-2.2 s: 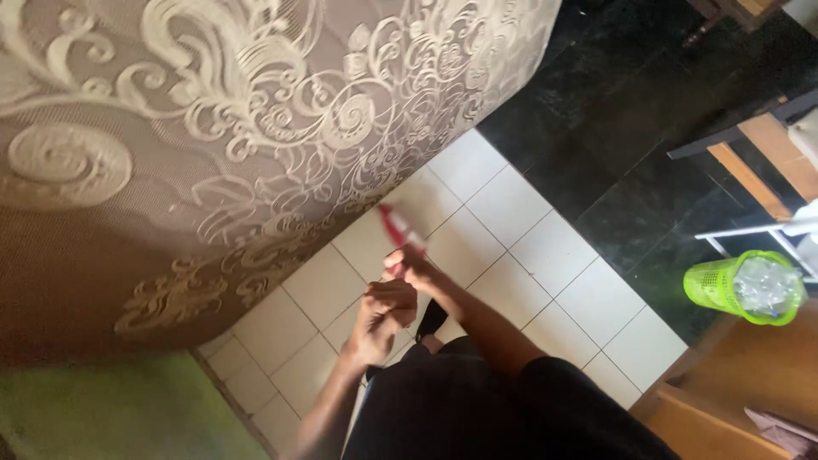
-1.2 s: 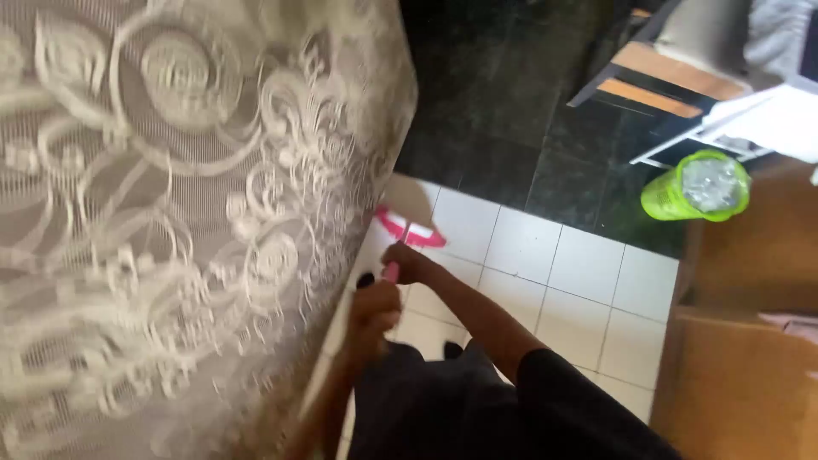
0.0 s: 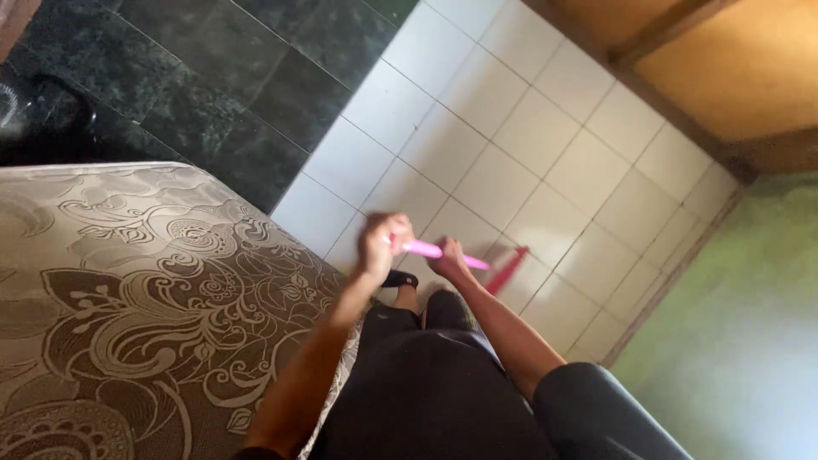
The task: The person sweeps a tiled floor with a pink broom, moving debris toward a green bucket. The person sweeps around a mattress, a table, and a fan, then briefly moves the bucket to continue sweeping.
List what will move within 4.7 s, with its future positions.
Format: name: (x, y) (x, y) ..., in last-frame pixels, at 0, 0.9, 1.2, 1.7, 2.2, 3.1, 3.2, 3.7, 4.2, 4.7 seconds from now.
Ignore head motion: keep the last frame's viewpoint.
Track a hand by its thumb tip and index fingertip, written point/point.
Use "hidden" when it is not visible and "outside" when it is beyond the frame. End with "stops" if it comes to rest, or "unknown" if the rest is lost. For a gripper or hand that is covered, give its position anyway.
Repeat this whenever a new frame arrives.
pink broom: (465, 261) (484, 209) (576, 264) (493, 154) (489, 109) (508, 40) (549, 3) (658, 113) (555, 29) (601, 2)
left hand: (399, 223)/(387, 246) (350, 274)/(380, 284) (496, 209)/(499, 222) (547, 141)/(511, 161) outside (609, 48)/(580, 67) outside/(625, 3) (612, 4)/(609, 34) outside outside
right hand: (426, 258)/(434, 249) (402, 234)/(403, 234) (506, 257)/(508, 258) (412, 173)/(419, 161) (398, 128)/(401, 128) (438, 86)/(443, 84) (455, 62)/(458, 58) (556, 150)/(564, 141) (478, 82)/(480, 77) (517, 69)/(517, 69)

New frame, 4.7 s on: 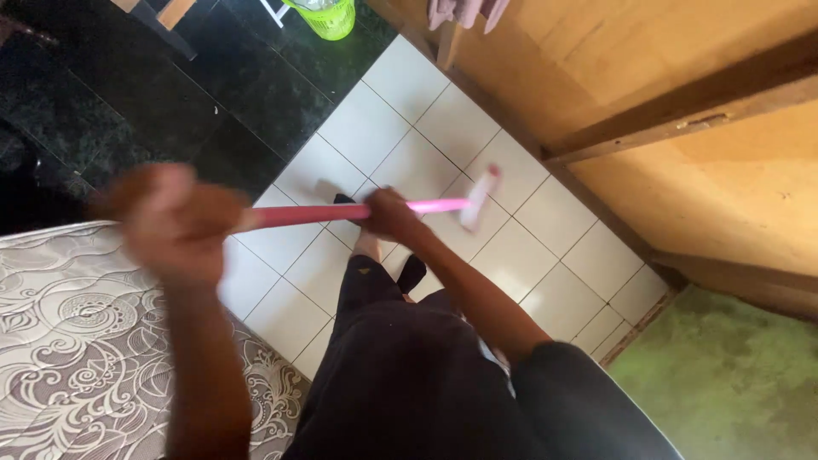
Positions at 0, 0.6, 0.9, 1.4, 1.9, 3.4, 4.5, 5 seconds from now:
pink broom: (396, 208) (316, 133) (176, 77) (255, 43) (157, 9) (243, 50) (250, 55) (208, 20)
green plastic bucket with trash: (323, 13) (323, 13) (323, 13) (323, 13) (323, 13) outside (427, 118) (419, 110)
left hand: (233, 182)/(215, 184) (202, 117)/(153, 146) (44, 69)/(18, 106) (70, 32)/(49, 56) outside (208, 39)/(227, 55) (215, 39)/(234, 59) (190, 2)/(185, 11)
right hand: (363, 222)/(366, 219) (328, 183)/(327, 170) (198, 140)/(199, 137) (279, 109)/(277, 104) (208, 107)/(199, 97) (344, 10)/(358, 20) (436, 154)/(445, 154) (410, 160)/(424, 160)

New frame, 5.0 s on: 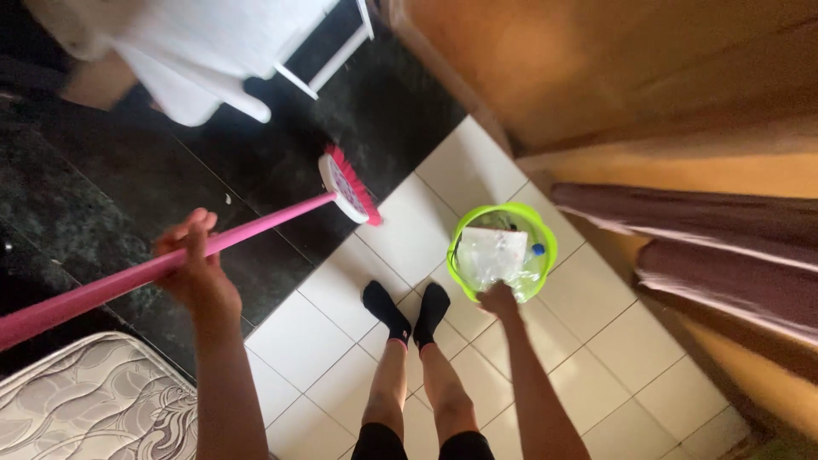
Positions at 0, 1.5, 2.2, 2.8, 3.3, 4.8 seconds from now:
pink broom: (230, 238) (278, 237) (188, 151) (193, 155) (7, 308) (25, 448)
right hand: (476, 299)/(492, 292) (317, 214)/(311, 217) (241, 210)/(234, 190) (264, 207)/(264, 202) (180, 302)/(176, 300) (187, 362)/(179, 347)

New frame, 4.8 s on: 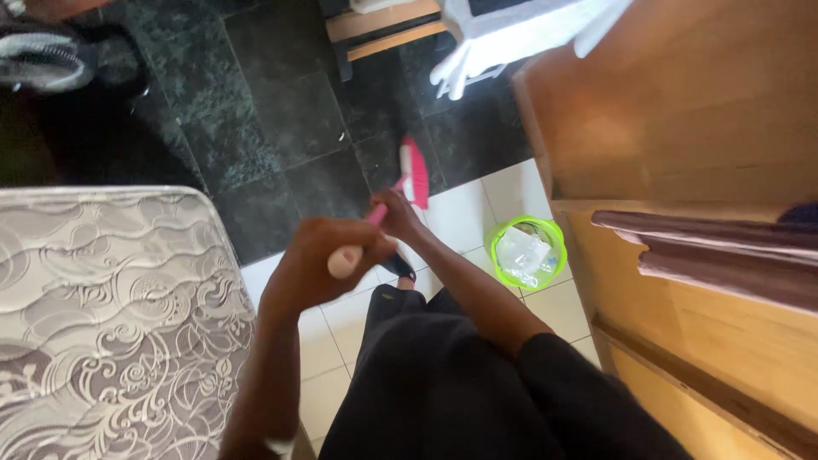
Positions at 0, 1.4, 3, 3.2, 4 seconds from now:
pink broom: (394, 194) (423, 182) (377, 166) (377, 157) (391, 274)
left hand: (388, 242)/(384, 262) (429, 169)/(417, 178) (379, 155)/(376, 159) (360, 141)/(356, 146) (245, 325)/(265, 344)
right hand: (373, 215)/(374, 203) (522, 290)/(531, 299) (474, 204)/(471, 205) (434, 197)/(436, 194) (349, 282)/(357, 276)

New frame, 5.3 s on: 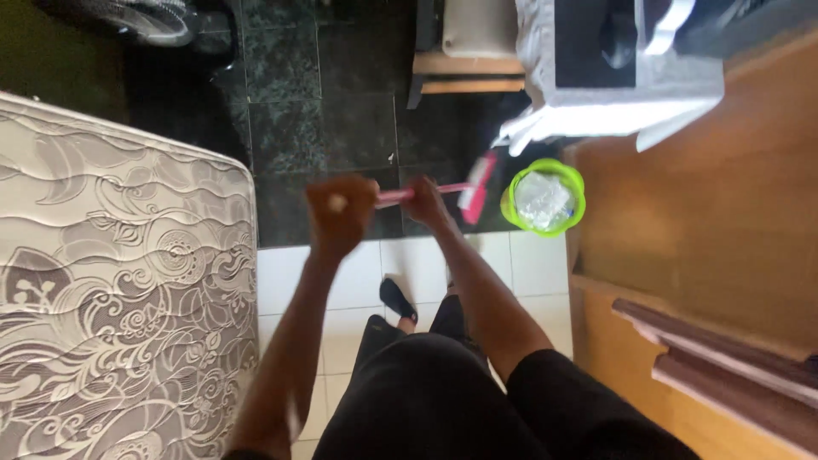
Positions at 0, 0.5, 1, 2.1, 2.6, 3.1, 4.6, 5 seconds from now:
pink broom: (428, 192) (420, 136) (409, 120) (380, 188) (388, 240) (408, 243) (355, 194) (315, 97)
left hand: (366, 176)/(372, 201) (330, 91)/(339, 131) (370, 89)/(383, 127) (276, 220)/(253, 223) (372, 255)/(411, 281) (422, 340)/(467, 363) (353, 60)/(377, 86) (327, 132)/(348, 145)
right hand: (400, 197)/(404, 186) (380, 176)/(388, 161) (369, 184)/(367, 170) (372, 253)/(384, 241) (397, 268)/(407, 263) (408, 259)/(414, 249) (392, 222)/(395, 233) (341, 150)/(348, 137)

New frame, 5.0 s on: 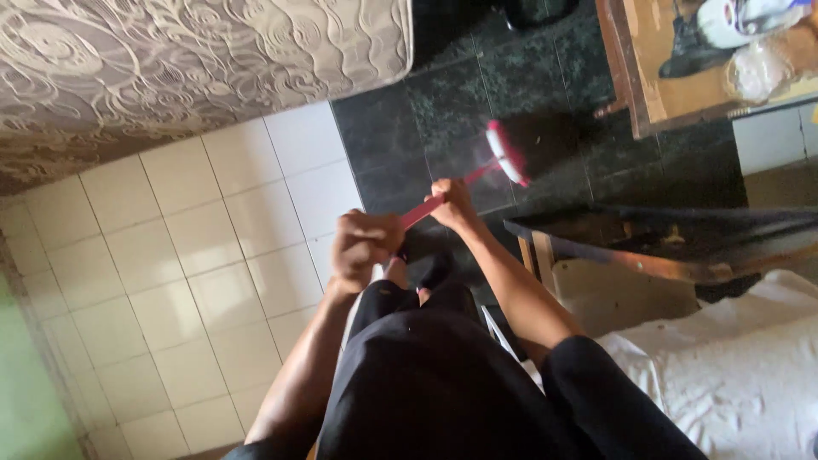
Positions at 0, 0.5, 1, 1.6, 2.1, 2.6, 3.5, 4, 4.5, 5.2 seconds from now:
pink broom: (458, 187) (317, 151) (398, 110) (324, 95) (249, 79) (426, 57) outside outside outside outside
left hand: (399, 253)/(398, 264) (280, 151)/(298, 174) (337, 137)/(323, 161) (111, 21)/(135, 71) (264, 33)/(251, 82) (370, 56)/(348, 69) outside outside outside outside
right hand: (425, 200)/(439, 205) (288, 179)/(281, 180) (390, 153)/(400, 158) (264, 185)/(266, 157) (284, 123)/(293, 133) (415, 92)/(428, 104) (472, 8)/(477, 15) outside outside outside

